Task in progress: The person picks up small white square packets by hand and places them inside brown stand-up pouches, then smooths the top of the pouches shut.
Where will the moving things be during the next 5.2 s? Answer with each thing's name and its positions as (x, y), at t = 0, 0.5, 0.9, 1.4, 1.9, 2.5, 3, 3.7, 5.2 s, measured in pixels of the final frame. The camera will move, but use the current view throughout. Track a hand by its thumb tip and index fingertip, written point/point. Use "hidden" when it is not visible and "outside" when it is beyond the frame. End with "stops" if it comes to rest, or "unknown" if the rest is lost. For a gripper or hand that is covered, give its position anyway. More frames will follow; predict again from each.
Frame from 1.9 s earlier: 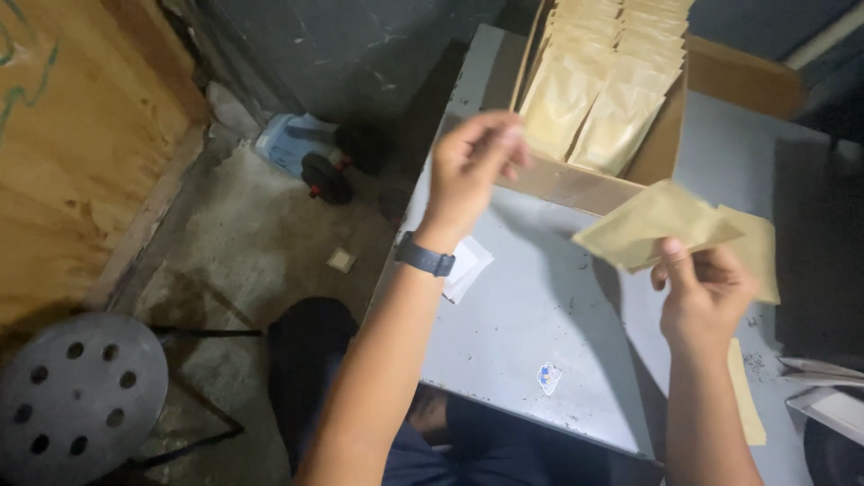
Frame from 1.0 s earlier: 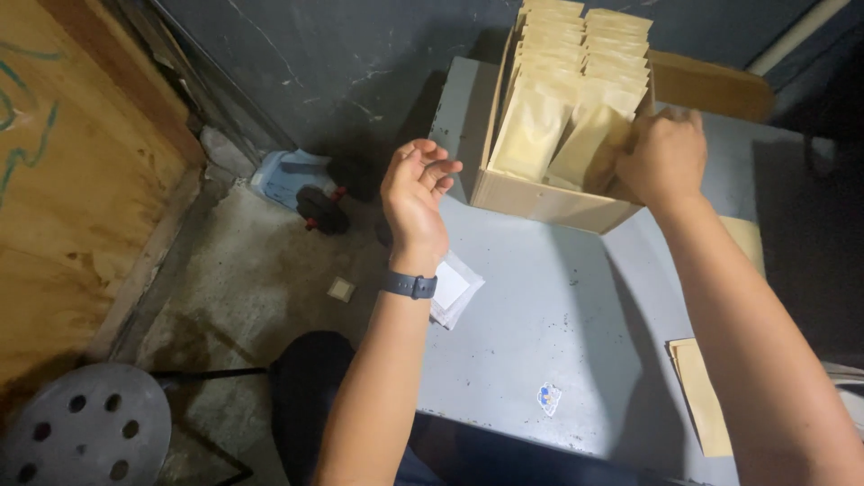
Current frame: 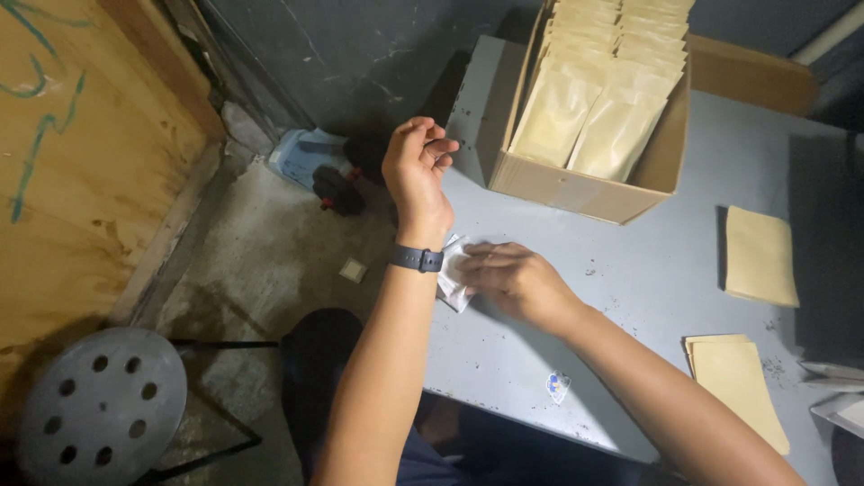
small white square packet: (460, 273) (599, 226) (604, 251) (624, 227) (623, 229) (635, 228) (612, 241) (613, 244) (626, 238)
left hand: (419, 130)/(429, 127) (582, 204)/(586, 183) (598, 225)/(590, 187) (612, 251)/(602, 237) (624, 261)/(610, 247) (599, 236)/(592, 230) (600, 218)/(588, 231) (615, 238)/(589, 246) (606, 246)/(596, 250)
right hand: (467, 288)/(461, 284) (625, 219)/(619, 219) (583, 267)/(598, 239) (609, 255)/(613, 240) (607, 261)/(613, 241) (614, 256)/(621, 236) (596, 274)/(597, 252) (605, 257)/(600, 259) (616, 255)/(607, 246)

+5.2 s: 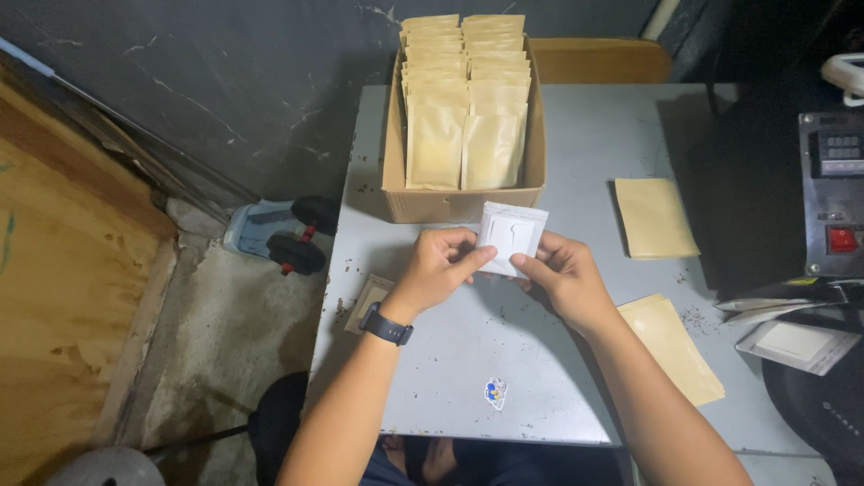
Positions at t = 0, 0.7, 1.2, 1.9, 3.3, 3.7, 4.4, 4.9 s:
small white square packet: (510, 240) (503, 268) (488, 261) (496, 255) (502, 241) stops
brown paper pouch: (670, 348) (670, 348) (670, 348) (670, 348) (670, 348) (654, 344) (509, 264) (423, 244)
left hand: (494, 252)/(489, 258) (497, 246)/(478, 267) (483, 228)/(482, 246) (490, 232)/(472, 264) (480, 248)/(473, 225) (492, 256)/(486, 240) (493, 243)/(483, 214) (522, 266)/(497, 260)
right hand: (508, 257)/(501, 250) (519, 251)/(521, 266) (489, 282)/(490, 266) (491, 268)/(495, 256) (606, 284)/(617, 261) (657, 383)/(657, 368) (553, 264)/(572, 234) (485, 278)/(486, 245)

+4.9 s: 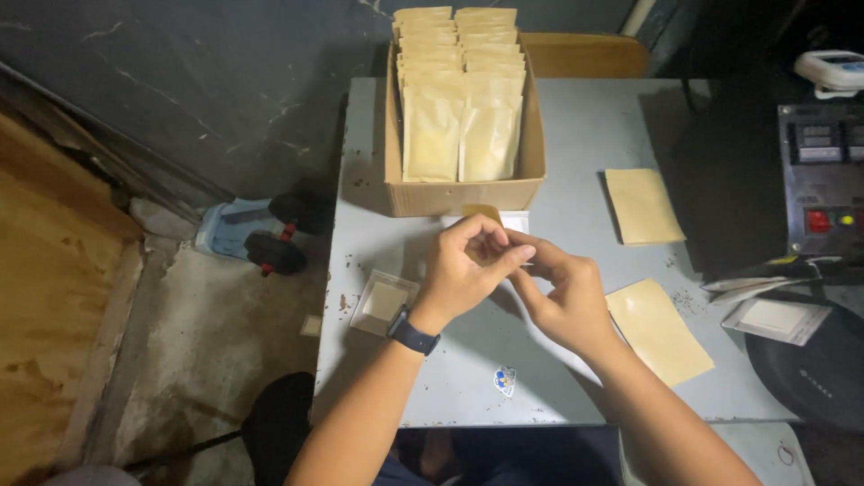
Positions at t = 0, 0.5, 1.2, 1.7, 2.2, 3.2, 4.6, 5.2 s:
small white square packet: (510, 223) (510, 223) (510, 223) (510, 223) (510, 223) (510, 223) (518, 251) (519, 264)
brown paper pouch: (486, 227) (511, 248) (497, 226) (475, 212) (506, 214) (463, 254) (434, 233) (434, 222)
left hand: (538, 254)/(512, 250) (529, 247)/(519, 246) (514, 250)/(511, 256) (506, 244)/(507, 251) (505, 251)/(501, 231) (462, 232)/(452, 185) (413, 207)/(399, 185) (404, 205)/(386, 181)
right hand: (501, 268)/(500, 235) (528, 264)/(524, 239) (539, 260)/(526, 257) (535, 280)/(519, 242) (508, 289)/(506, 254) (469, 312)/(466, 303) (514, 255)/(526, 225) (522, 251)/(530, 263)

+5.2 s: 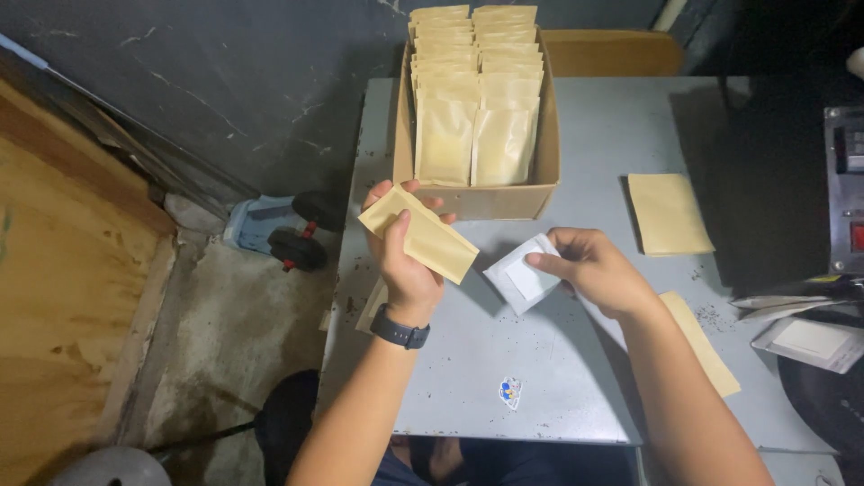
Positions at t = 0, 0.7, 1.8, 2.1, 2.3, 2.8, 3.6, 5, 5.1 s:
small white square packet: (525, 273) (501, 270) (516, 259) (524, 254) (523, 254) (510, 260) (506, 274) hidden hidden
brown paper pouch: (420, 235) (423, 234) (431, 238) (441, 240) (441, 240) (431, 242) (441, 244) (496, 234) (498, 237)
left hand: (403, 211)/(388, 185) (405, 215)/(384, 188) (416, 219)/(392, 194) (422, 228)/(403, 199) (421, 230)/(403, 204) (405, 226)/(391, 203) (440, 240)/(387, 191) (430, 217)/(453, 188) (433, 216)/(460, 192)
right hand: (529, 259)/(537, 272) (508, 267)/(498, 262) (499, 283)/(499, 247) (496, 271)/(504, 251) (499, 266)/(507, 249) (500, 267)/(492, 251) (505, 264)/(495, 271) (521, 261)/(537, 241) (503, 264)/(497, 251)

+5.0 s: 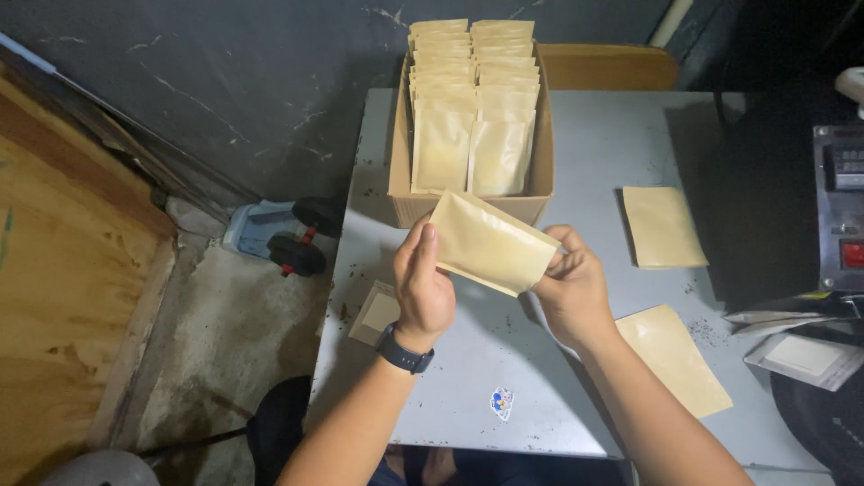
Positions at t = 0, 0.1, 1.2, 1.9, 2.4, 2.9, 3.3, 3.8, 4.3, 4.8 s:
brown paper pouch: (491, 243) (492, 247) (516, 252) (508, 246) (510, 256) (530, 248) (514, 221) (511, 248) (516, 253) (498, 233)
left hand: (425, 226)/(449, 197) (428, 225)/(455, 202) (470, 252)/(508, 253) (480, 245)/(510, 230) (513, 259)/(530, 247) (499, 248)/(489, 243) (498, 231)/(485, 216) (516, 266)/(505, 260) (531, 286)/(515, 255) (512, 248)/(497, 248)
right hand: (516, 271)/(533, 251) (498, 274)/(492, 260) (510, 284)/(498, 273) (538, 259)/(518, 256) (536, 256)/(520, 258) (563, 231)/(550, 238) (506, 268)/(519, 229) (521, 252)/(525, 257) (552, 236)/(541, 264) (504, 273)/(510, 257)

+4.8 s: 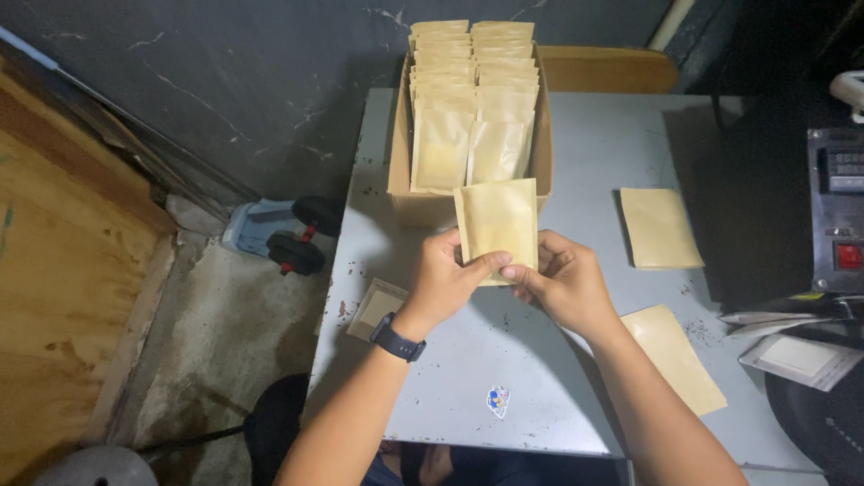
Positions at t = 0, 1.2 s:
brown paper pouch: (497, 232) (503, 252)

